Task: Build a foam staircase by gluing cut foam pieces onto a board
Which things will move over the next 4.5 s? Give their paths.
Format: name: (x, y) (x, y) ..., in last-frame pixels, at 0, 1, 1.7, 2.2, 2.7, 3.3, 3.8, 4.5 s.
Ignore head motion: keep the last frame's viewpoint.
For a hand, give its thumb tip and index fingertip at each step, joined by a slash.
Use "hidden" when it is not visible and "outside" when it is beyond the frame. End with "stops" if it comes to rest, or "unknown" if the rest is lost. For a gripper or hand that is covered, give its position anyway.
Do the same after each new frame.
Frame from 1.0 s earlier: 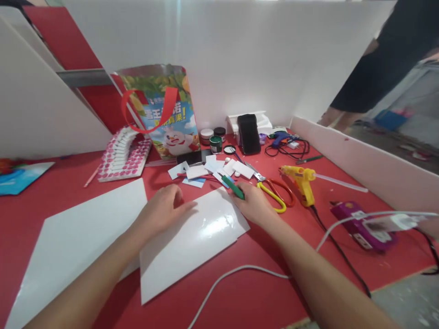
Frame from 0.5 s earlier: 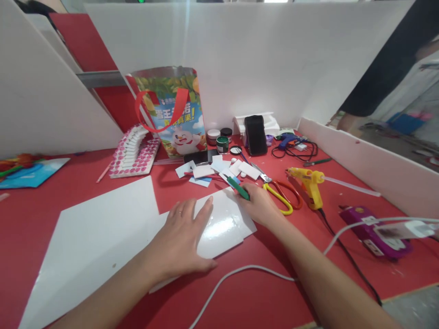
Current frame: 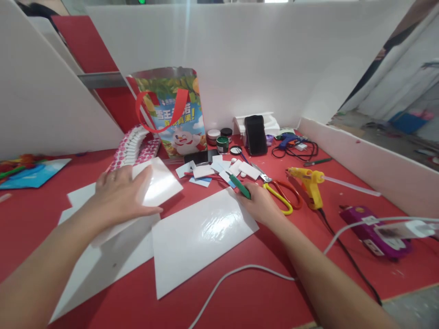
green utility knife: (239, 186) (240, 180) (234, 198) (234, 199) (229, 199) (230, 203) (237, 213) (258, 198)
glossy white foam sheet: (134, 196) (118, 218) stops
glossy white foam sheet: (202, 236) (204, 232) (202, 232) (202, 232) (202, 232) (202, 230) (202, 231) (184, 222)
left hand: (159, 201)/(147, 168) (230, 248)/(218, 197) (229, 245)/(218, 198) (229, 245)/(217, 198) (228, 244)/(215, 198) (230, 246)/(214, 200) (230, 244)/(213, 200) (221, 228)/(202, 183)
right hand: (238, 193)/(244, 198) (238, 189)/(240, 195) (240, 209)/(234, 197) (238, 210)/(234, 202) (245, 215)/(232, 190) (248, 216)/(233, 194) (264, 235)/(244, 209) (260, 221)/(270, 216)

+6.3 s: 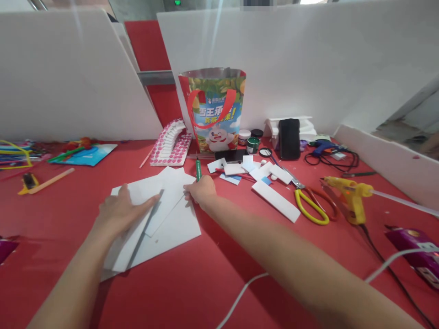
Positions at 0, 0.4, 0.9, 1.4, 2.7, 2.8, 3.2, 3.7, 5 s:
green utility knife: (198, 171) (202, 168) (212, 175) (287, 154) (261, 187) (259, 187) (280, 175) (289, 177) (285, 171)
glossy white foam sheet: (167, 196) (182, 188) (188, 194) (236, 204) (244, 234) (244, 234) (250, 229) (243, 231) (243, 231)
glossy white foam sheet: (134, 215) (147, 216) (144, 236) (151, 214) (172, 202) stops
long white foam strip: (276, 200) (276, 200) (276, 200) (276, 200) (276, 200) (276, 200) (279, 190) (289, 195) (279, 187)
left hand: (157, 194)/(130, 185) (170, 209)/(145, 188) (173, 233)/(162, 197) (175, 184)/(147, 177) (225, 208)/(230, 193) (232, 204)/(233, 188) (273, 263)/(252, 208) (277, 250)/(255, 208) (264, 206)/(256, 196)
right hand: (182, 185)/(187, 186) (190, 181)/(195, 179) (195, 184)/(198, 185) (261, 170)/(274, 172) (256, 202)/(263, 200) (254, 204)/(262, 202) (276, 191)/(282, 186) (290, 193)/(291, 190) (270, 183)/(271, 186)

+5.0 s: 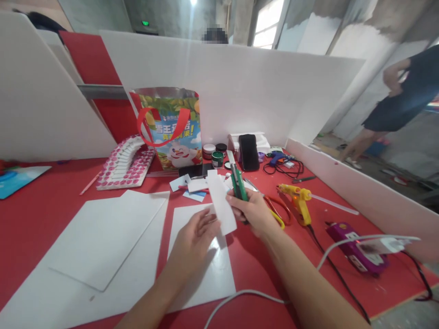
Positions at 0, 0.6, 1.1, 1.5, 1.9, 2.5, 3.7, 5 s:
green utility knife: (238, 183) (223, 188) (250, 174) (240, 182) (228, 194) (219, 199) (213, 215) (216, 203)
long white foam strip: (222, 203) (187, 204) (190, 204) (200, 204) (210, 223) (205, 222) (200, 224) (202, 219)
short white foam piece: hidden (232, 181) (232, 179) (228, 187) (214, 218) (208, 219) (203, 224) (199, 215)
left hand: (218, 221)/(215, 210) (189, 210)/(195, 210) (185, 209)/(200, 212) (191, 208)/(202, 216) (204, 225)/(200, 226) (203, 218)/(201, 222) (200, 224)/(197, 225) (190, 212)/(192, 200)
right hand: (224, 196)/(228, 198) (223, 199)/(228, 193) (231, 185)/(240, 184) (233, 190)/(239, 193) (219, 212)/(222, 211) (214, 213)/(219, 216) (209, 230)/(205, 217) (207, 220)/(217, 220)

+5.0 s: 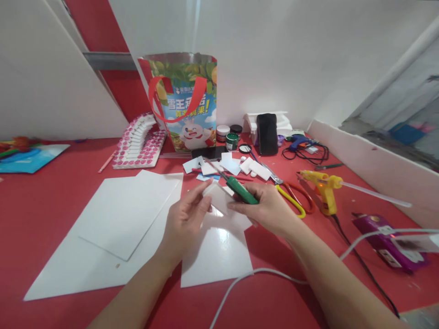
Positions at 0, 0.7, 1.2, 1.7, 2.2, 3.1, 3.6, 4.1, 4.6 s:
green utility knife: (237, 187) (243, 178) (245, 176) (236, 184) (234, 186) (231, 189) (231, 189) (244, 184) (252, 182)
long white foam strip: (223, 203) (224, 197) (225, 200) (221, 194) (222, 196) (222, 199) (221, 199) (224, 188) (230, 187)
short white foam piece: (219, 198) (227, 185) (229, 190) (222, 199) (222, 202) (221, 205) (220, 206) (221, 200) (228, 198)
left hand: (211, 196)/(211, 183) (221, 201)/(232, 197) (223, 203)/(231, 195) (217, 197)/(224, 188) (216, 199)/(224, 190) (218, 207)/(217, 197) (218, 207)/(218, 196) (222, 205)/(224, 190) (233, 215)/(226, 191)
right hand: (228, 205)/(238, 205) (228, 195)/(236, 172) (229, 198)/(234, 179) (220, 207)/(228, 189) (218, 207)/(228, 192) (218, 204)/(233, 196) (218, 203)/(229, 192) (223, 194)/(238, 201) (232, 191)/(250, 196)

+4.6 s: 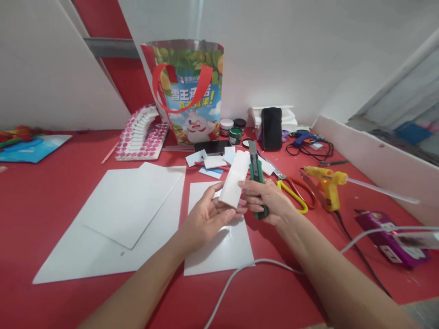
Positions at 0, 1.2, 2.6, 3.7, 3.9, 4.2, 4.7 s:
green utility knife: (257, 175) (273, 192) (262, 184) (260, 185) (262, 184) (279, 194) (271, 205)
long white foam strip: (235, 180) (256, 187) (248, 206) (256, 203) (257, 201) (261, 199) (262, 199)
short white foam piece: (232, 191) (252, 194) (246, 209) (253, 204) stops
left hand: (237, 208)/(230, 185) (255, 211)/(255, 213) (234, 210)/(247, 203) (256, 211)/(253, 208) (256, 211)/(252, 209) (256, 213)/(250, 214) (258, 212)/(252, 209)
right hand: (236, 184)/(254, 190) (253, 199)/(269, 203) (253, 202)/(262, 201) (254, 203)/(261, 202) (257, 199)/(264, 196) (283, 203)/(284, 207) (284, 218)/(270, 197)

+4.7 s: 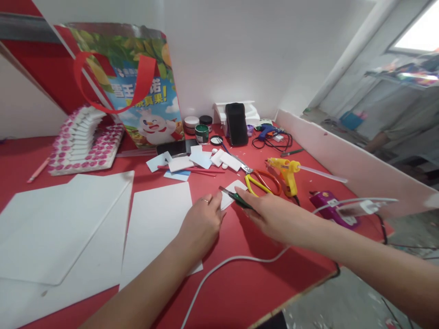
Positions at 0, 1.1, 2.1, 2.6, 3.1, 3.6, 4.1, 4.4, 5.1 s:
green utility knife: (238, 199) (245, 209) (256, 146) (221, 166) (209, 175) (213, 173) (216, 171) stops
long white foam strip: (230, 195) (231, 195) (230, 193) (202, 177) (194, 190) (192, 190) (195, 186) (195, 185) (202, 190)
short white foam piece: (224, 200) (225, 200) (222, 196) (194, 181) (194, 193) (191, 192) (193, 188) stops
left hand: (226, 209)/(221, 206) (222, 208)/(220, 212) (217, 204)/(220, 195) (197, 186)/(195, 176) (191, 185)/(197, 184) (191, 187)/(194, 182) (197, 193)/(193, 176) (196, 193)/(192, 176) (189, 192)/(195, 188)
right hand: (249, 210)/(237, 191) (263, 225)/(244, 202) (245, 150)/(253, 159) (208, 173)/(217, 177) (193, 187)/(208, 185) (198, 181)/(212, 182) (195, 188)/(204, 178) (195, 188)/(205, 177) (209, 183)/(216, 181)

